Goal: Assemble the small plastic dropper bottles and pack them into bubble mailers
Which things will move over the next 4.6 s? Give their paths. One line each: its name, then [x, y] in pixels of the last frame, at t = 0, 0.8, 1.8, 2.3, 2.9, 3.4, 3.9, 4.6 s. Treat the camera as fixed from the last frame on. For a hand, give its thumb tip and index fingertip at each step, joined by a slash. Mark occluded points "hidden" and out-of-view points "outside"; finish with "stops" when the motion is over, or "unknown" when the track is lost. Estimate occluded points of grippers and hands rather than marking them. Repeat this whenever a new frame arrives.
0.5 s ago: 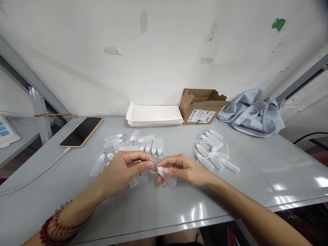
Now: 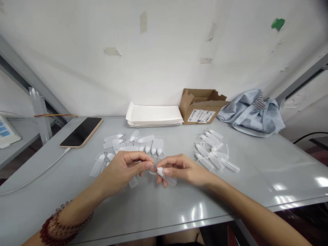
small translucent dropper bottle: [167, 177] [168, 172] [169, 174] [143, 163] stops
small translucent dropper bottle: [206, 163] [206, 163] [206, 163] [207, 164] [208, 164] [178, 174] [175, 166] [170, 155]
left hand: [153, 162]/[155, 169] [154, 163]/[154, 169] [159, 171]/[161, 178] [141, 146]/[143, 149] [135, 142]/[136, 138] [138, 144]/[140, 142] [142, 148]/[145, 147] [145, 151]/[150, 152]
right hand: [163, 172]/[154, 174] [162, 166]/[156, 169] [165, 165]/[163, 166] [180, 150]/[179, 145] [203, 163]/[202, 160] [187, 150]/[188, 155] [148, 232]/[137, 225] [174, 153]/[172, 149]

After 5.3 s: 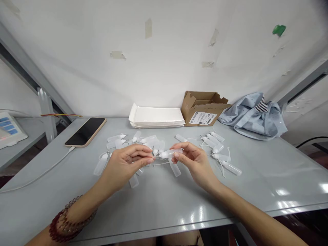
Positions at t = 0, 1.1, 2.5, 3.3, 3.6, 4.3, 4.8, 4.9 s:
small translucent dropper bottle: [171, 154] [170, 156] [159, 146] hidden hidden hidden hidden hidden
small translucent dropper bottle: [175, 168] [175, 168] [175, 167] [172, 157] [174, 153] [168, 164] [170, 169] [170, 169]
left hand: [153, 158]/[152, 153] [153, 161]/[153, 157] [142, 151]/[143, 153] [147, 154]/[147, 156] [154, 156]/[163, 165] [153, 160]/[159, 168] [153, 162]/[151, 177] [153, 162]/[151, 177]
right hand: [175, 153]/[174, 150] [173, 156]/[172, 153] [168, 162]/[169, 150] [170, 160]/[169, 159] [170, 159]/[172, 155] [166, 169]/[163, 163] [166, 174]/[161, 168] [166, 174]/[161, 167]

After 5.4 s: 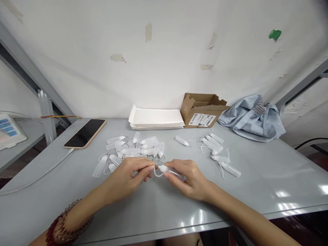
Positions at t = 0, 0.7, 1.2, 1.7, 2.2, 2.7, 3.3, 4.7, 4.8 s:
small translucent dropper bottle: [170, 171] [171, 175] [169, 177] [169, 171] [161, 174] stops
small translucent dropper bottle: [181, 141] [181, 141] [181, 141] [181, 141] [180, 139] [183, 139] [174, 150] [170, 156] [170, 156]
left hand: [153, 166]/[151, 179] [150, 173]/[148, 185] [146, 178]/[147, 189] [150, 173]/[152, 181] [144, 170]/[141, 180] [142, 157]/[146, 156] [159, 177]/[162, 173] [153, 164]/[154, 168] [153, 164]/[154, 168]
right hand: [167, 175]/[162, 172] [165, 175]/[163, 179] [163, 178]/[163, 183] [166, 169]/[166, 174] [182, 142]/[177, 137] [185, 138]/[177, 135] [178, 147]/[175, 148] [172, 153]/[172, 154] [172, 154]/[172, 154]

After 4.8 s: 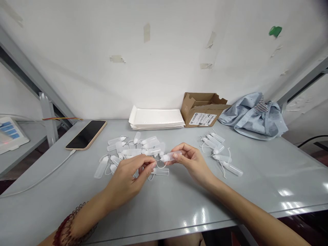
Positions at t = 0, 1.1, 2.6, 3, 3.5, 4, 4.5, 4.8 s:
small translucent dropper bottle: [171, 156] [170, 160] [165, 166] [170, 168] stops
small translucent dropper bottle: hidden [209, 143] [209, 143] [209, 143] [204, 143] [180, 150] [176, 155] [175, 155]
left hand: [153, 164]/[155, 169] [153, 167]/[157, 169] [147, 159]/[152, 155] [145, 158]/[151, 154] [146, 159]/[150, 155] [154, 165]/[157, 160] [158, 170]/[161, 174] [153, 160]/[155, 162]
right hand: [172, 154]/[173, 154] [170, 159]/[172, 156] [164, 169]/[161, 159] [176, 152]/[175, 149] [203, 145]/[204, 144] [177, 152]/[179, 150] [171, 159]/[175, 156] [172, 158]/[172, 154]

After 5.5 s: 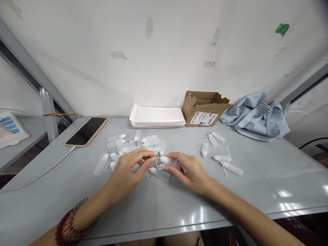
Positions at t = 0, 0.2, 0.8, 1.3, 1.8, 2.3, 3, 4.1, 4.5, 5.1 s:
small translucent dropper bottle: [204, 149] [204, 149] [204, 149] [204, 149] [204, 149] [204, 149] [204, 149] [202, 148] [182, 157] [176, 168]
left hand: [153, 158]/[158, 161] [153, 159]/[158, 161] [152, 159]/[158, 160] [152, 161]/[158, 162] [153, 164]/[160, 165] [155, 166]/[161, 168] [146, 154]/[150, 155] [146, 155]/[152, 156] [155, 161]/[160, 149] [155, 159]/[158, 159]
right hand: [167, 168]/[166, 159] [167, 169]/[165, 160] [167, 169]/[165, 162] [169, 169]/[166, 162] [168, 170]/[165, 163] [167, 172]/[165, 166] [167, 162]/[166, 158] [203, 152]/[195, 150] [179, 159]/[174, 157] [174, 168]/[165, 166]

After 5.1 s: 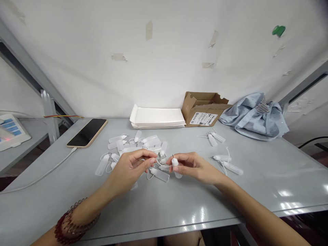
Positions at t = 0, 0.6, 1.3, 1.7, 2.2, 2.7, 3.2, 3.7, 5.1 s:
small translucent dropper bottle: [176, 167] [176, 177] [175, 178] [175, 178] [174, 177] [174, 180] [159, 155] [159, 155] hidden
small translucent dropper bottle: [213, 140] [213, 140] [213, 140] [213, 140] [213, 140] [213, 140] [213, 140] [213, 140] [174, 162]
left hand: [155, 159]/[158, 160] [159, 166]/[161, 168] [160, 169]/[162, 171] [160, 170]/[162, 173] [160, 173]/[162, 176] [161, 174]/[163, 181] [147, 154]/[146, 157] [142, 151]/[143, 153] [157, 162]/[158, 169]
right hand: [174, 168]/[166, 166] [169, 179]/[163, 182] [169, 181]/[162, 183] [168, 180]/[164, 186] [167, 179]/[158, 178] [165, 184]/[157, 172] [193, 137]/[191, 139] [210, 135]/[209, 133] [170, 165]/[166, 158]

